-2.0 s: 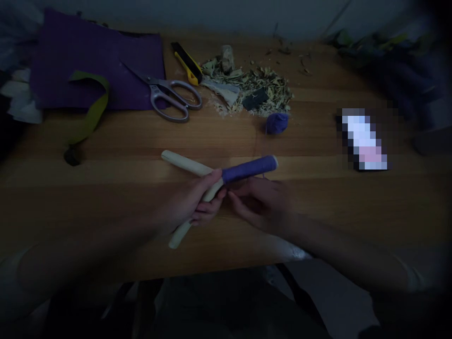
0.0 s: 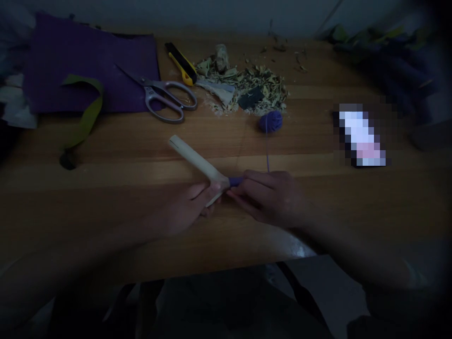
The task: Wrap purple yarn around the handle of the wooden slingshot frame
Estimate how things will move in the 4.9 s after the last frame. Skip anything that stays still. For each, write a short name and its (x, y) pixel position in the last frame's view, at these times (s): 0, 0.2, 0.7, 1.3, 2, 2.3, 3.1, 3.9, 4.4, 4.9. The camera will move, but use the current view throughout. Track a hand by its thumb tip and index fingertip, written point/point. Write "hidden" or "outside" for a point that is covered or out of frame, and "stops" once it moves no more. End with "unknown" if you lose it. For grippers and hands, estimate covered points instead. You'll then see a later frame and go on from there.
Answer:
wooden slingshot frame: (223, 183) (218, 174) (215, 170) (216, 174) (231, 198) (228, 192) (219, 175) (206, 161) (209, 165) (218, 177)
left hand: (223, 182)/(215, 206) (215, 174)/(214, 196) (212, 172)/(214, 196) (213, 170)/(211, 204) (225, 202)/(218, 213) unknown
right hand: (235, 193)/(243, 200) (231, 194)/(237, 200) (219, 190)/(225, 197) (228, 181)/(238, 187) (239, 189)/(242, 190) (236, 191)/(243, 194) (234, 194)/(238, 199) (225, 198)/(226, 200) (223, 193)/(224, 198) (237, 176)/(237, 180)

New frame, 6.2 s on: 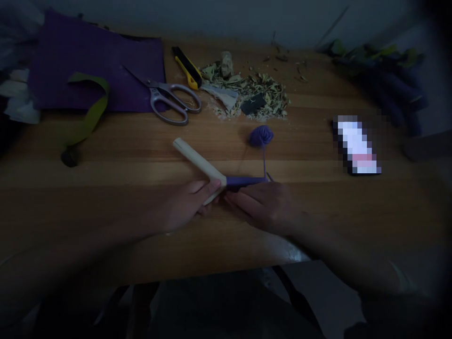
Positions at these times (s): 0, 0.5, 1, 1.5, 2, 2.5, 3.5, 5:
wooden slingshot frame: (221, 182) (213, 168) (204, 166) (197, 160) (215, 181) (216, 180) (229, 194) (207, 164)
left hand: (223, 180)/(214, 203) (216, 170)/(213, 192) (216, 171)/(201, 195) (210, 167)/(198, 191) (230, 191)/(208, 211) (214, 178)/(209, 210) (225, 195)/(214, 217) (207, 168)/(209, 189)
right hand: (234, 197)/(238, 205) (241, 191)/(228, 188) (229, 198)/(221, 194) (230, 186)/(226, 175) (222, 199)/(218, 196) (222, 194)/(233, 204) (240, 190)/(241, 195) (233, 196)/(223, 195)

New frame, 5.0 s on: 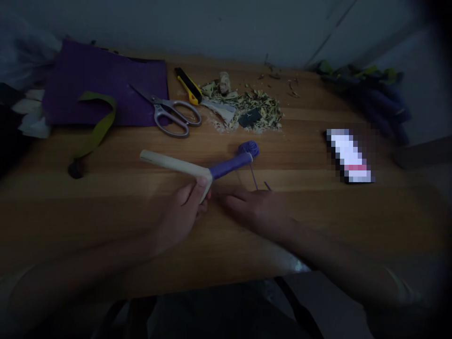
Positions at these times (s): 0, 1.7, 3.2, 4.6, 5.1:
wooden slingshot frame: (207, 175) hidden (213, 182) (169, 154) (179, 158)
right hand: (232, 205)/(223, 204) (239, 199)/(244, 204) (233, 207)/(234, 210) (273, 155)/(288, 123) (255, 174)/(255, 163)

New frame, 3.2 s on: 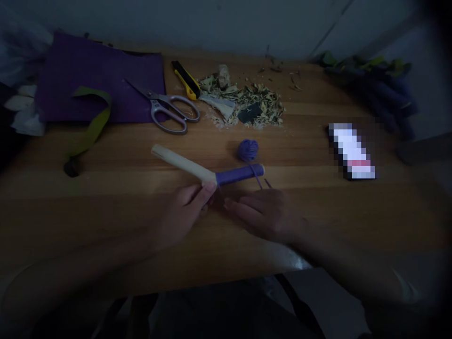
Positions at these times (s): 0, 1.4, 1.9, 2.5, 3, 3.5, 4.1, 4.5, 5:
wooden slingshot frame: (213, 180) (166, 151) (177, 155) (190, 162) (185, 159) (193, 164) (205, 171) (211, 180) (233, 214)
purple yarn ball: (247, 150) (247, 150) (247, 150) (246, 168) (291, 137) stops
left hand: (214, 185)/(209, 207) (172, 149)/(177, 178) (190, 156)/(188, 184) (201, 165)/(197, 193) (197, 161)/(192, 191) (203, 166)/(197, 194) (212, 175)/(204, 201) (209, 179)/(208, 210) (229, 218)/(216, 238)
right hand: (233, 205)/(234, 207) (274, 151)/(290, 118) (255, 171)/(255, 160) (246, 171)/(239, 158) (302, 126)/(300, 124) (260, 160)/(252, 147) (221, 202)/(218, 208) (221, 200)/(218, 207) (240, 207)/(239, 220)

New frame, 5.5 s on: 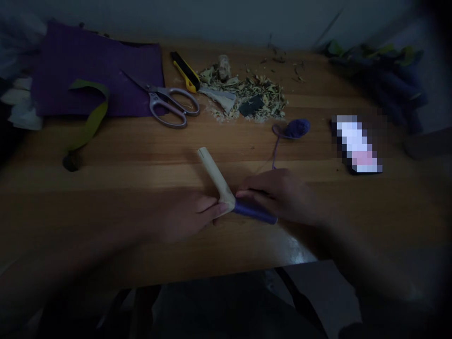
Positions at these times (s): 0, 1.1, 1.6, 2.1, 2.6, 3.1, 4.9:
wooden slingshot frame: (230, 202) (214, 173) (215, 173) (222, 184) (228, 194) (223, 182) (234, 212)
left hand: (229, 203)/(214, 226) (215, 178)/(216, 201) (214, 176)/(217, 202) unknown
right hand: (241, 195)/(241, 201) (232, 193)/(224, 193) (226, 190)/(225, 200) (235, 190)/(238, 197) (243, 199)/(244, 202) (236, 200)/(237, 202) (239, 194)/(238, 199)

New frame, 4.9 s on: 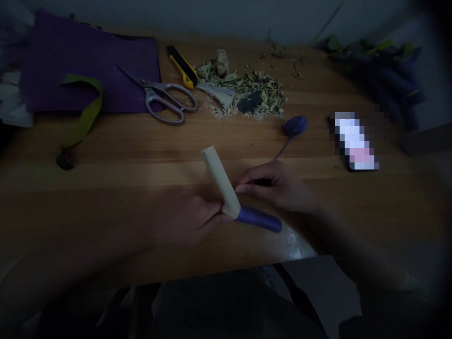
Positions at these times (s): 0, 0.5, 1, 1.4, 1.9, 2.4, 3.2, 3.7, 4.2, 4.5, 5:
wooden slingshot frame: (233, 210) (224, 188) (211, 169) (205, 167) (181, 150) (183, 152) (189, 155) (204, 162) (207, 167) (210, 173) (224, 189)
left hand: (230, 215)/(216, 222) (225, 196)/(215, 206) (212, 173)/(209, 199) (216, 173)/(202, 201) (188, 151)/(187, 185) (189, 155)/(189, 187) (196, 157)/(192, 190) (213, 170)/(201, 197) (212, 170)/(204, 201) (214, 174)/(201, 207) (225, 198)/(209, 217)
right hand: (238, 192)/(237, 196) (240, 195)/(239, 199) (229, 202)/(227, 204) (227, 200)/(218, 200) (260, 159)/(241, 139) (266, 174)/(265, 164) (264, 142)/(254, 131) (230, 189)/(224, 171) (220, 187)/(220, 201) (220, 189)/(216, 204) (231, 188)/(229, 195)

